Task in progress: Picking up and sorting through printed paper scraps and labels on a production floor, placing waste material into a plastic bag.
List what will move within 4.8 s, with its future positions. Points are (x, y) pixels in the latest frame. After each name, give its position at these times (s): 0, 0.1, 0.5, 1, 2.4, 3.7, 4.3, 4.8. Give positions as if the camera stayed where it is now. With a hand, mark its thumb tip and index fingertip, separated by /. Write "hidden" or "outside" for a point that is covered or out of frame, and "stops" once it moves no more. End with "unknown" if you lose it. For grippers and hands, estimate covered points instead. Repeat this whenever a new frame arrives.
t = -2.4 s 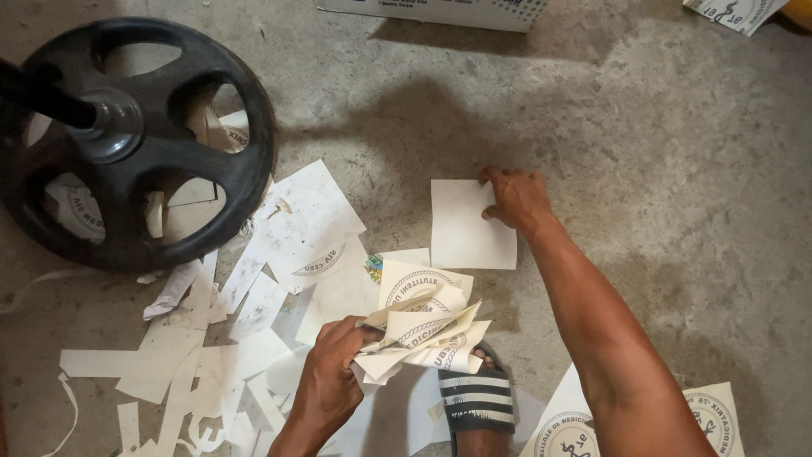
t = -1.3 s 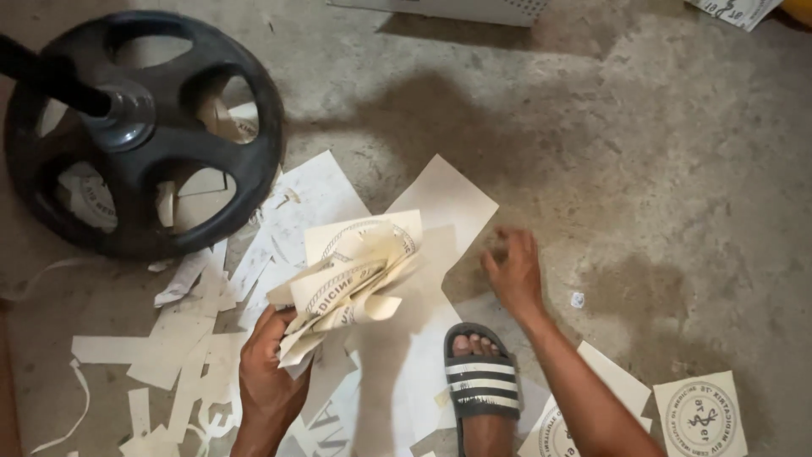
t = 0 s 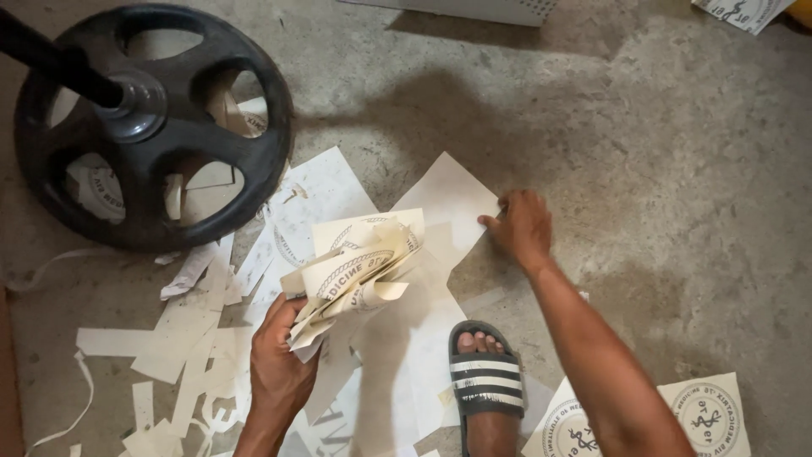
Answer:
bundle of cream printed paper scraps: (355, 273) (353, 272) (353, 274) (352, 274) (415, 331) (195, 341) (221, 397) (260, 398)
square label with blank white back: (445, 206) (445, 206) (437, 204) (442, 205) (396, 279) hidden hidden hidden
white label with round seal: (294, 241) (294, 241) (294, 241) (294, 241) (294, 241) (294, 241) (316, 285) (313, 275)
left hand: (325, 324)/(319, 304) (324, 323)/(319, 304) (326, 325)/(318, 304) (324, 326)/(316, 303) (375, 345)/(382, 322) (190, 393)/(152, 389) (222, 456)/(187, 448) (262, 453)/(223, 438)
right hand: (478, 220)/(501, 206) (478, 220)/(500, 207) (472, 218)/(488, 206) (459, 223)/(491, 185) (436, 312)/(405, 280) (394, 275)/(387, 228) (340, 242)/(323, 181) (330, 223)/(324, 203)

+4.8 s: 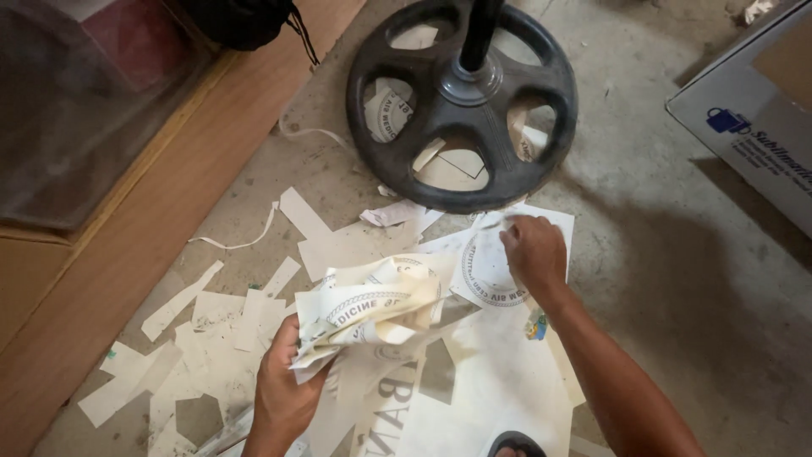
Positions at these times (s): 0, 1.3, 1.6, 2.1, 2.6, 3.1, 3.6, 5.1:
bundle of cream printed paper scraps: (368, 311) (365, 303) (376, 325) (312, 414) (47, 328) (135, 398) (148, 315) outside
white label with round seal: (492, 267) (468, 280) (489, 255) hidden hidden hidden hidden hidden
smudged white paper sheet: (539, 235) (539, 235) (526, 245) hidden hidden hidden hidden hidden
left hand: (337, 350)/(324, 313) (336, 348)/(319, 312) (350, 371)/(325, 315) (238, 440)/(250, 432) (43, 390)/outside (160, 451)/(161, 404) (158, 407)/(73, 363) outside
right hand: (498, 238)/(507, 221) (475, 278)/(478, 242) (494, 267)/(503, 256) (336, 349)/(321, 320) (10, 379)/(69, 312) outside/(122, 412) (146, 349)/(151, 317) outside

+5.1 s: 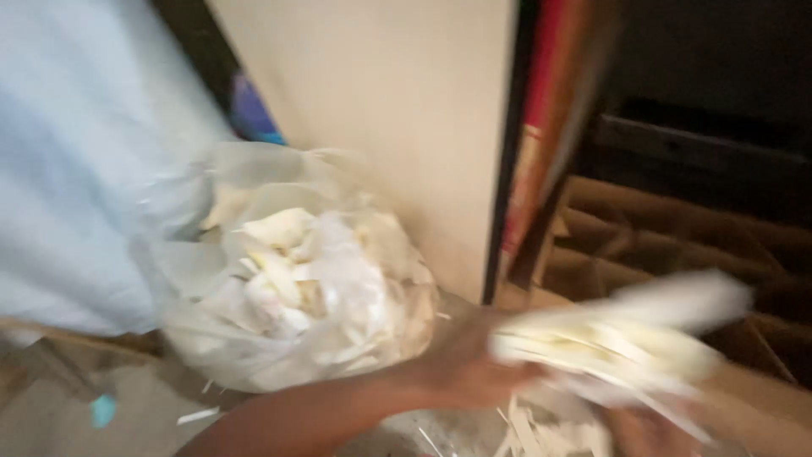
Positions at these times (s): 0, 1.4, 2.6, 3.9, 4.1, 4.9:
bundle of cream printed paper scraps: (609, 345) (276, 287) hidden hidden hidden hidden
clear plastic waste bag: (294, 273) (243, 285) (276, 279) (320, 272) (465, 315) (465, 315)
left hand: (552, 371)/(567, 340) (313, 270)/(313, 251) (280, 310)/(276, 258) (348, 228)/(338, 196) (407, 175)/(404, 153) outside
right hand: (564, 402)/(568, 355) (330, 305)/(358, 292) (303, 290)/(292, 244) (389, 274)/(388, 269) (513, 311)/(512, 295) outside

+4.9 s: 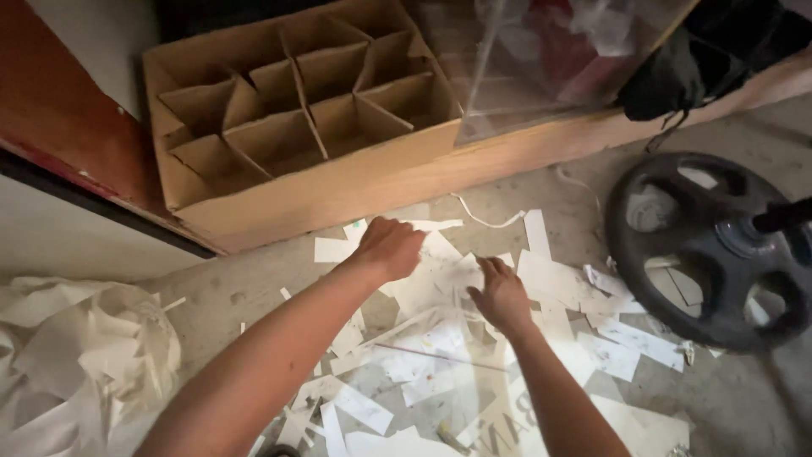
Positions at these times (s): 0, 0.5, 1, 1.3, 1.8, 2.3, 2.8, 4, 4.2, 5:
translucent film sheet: (444, 349) (444, 349) (444, 349) (466, 371) (470, 313) (436, 305) (458, 305) (459, 349) (425, 353) (459, 349)
paper with yellow round cartoon print: hidden outside outside outside outside outside outside (499, 327) (472, 336) (452, 334)
left hand: (418, 252)/(420, 241) (392, 264)/(390, 260) (419, 275)/(409, 274) (418, 282)/(410, 280) (470, 299)/(474, 249) (457, 256)/(450, 244) (456, 262)/(450, 247) (489, 299)/(482, 264) (466, 308)/(473, 294) (454, 313)/(468, 297)
right hand: (470, 287)/(481, 259) (514, 288)/(517, 289) (476, 387)/(462, 334) (477, 378)/(474, 358) (485, 260)/(502, 260) (478, 301)/(491, 274) (428, 447)/(406, 434) (496, 276)/(503, 268) (505, 300)/(524, 284) outside/(374, 441)

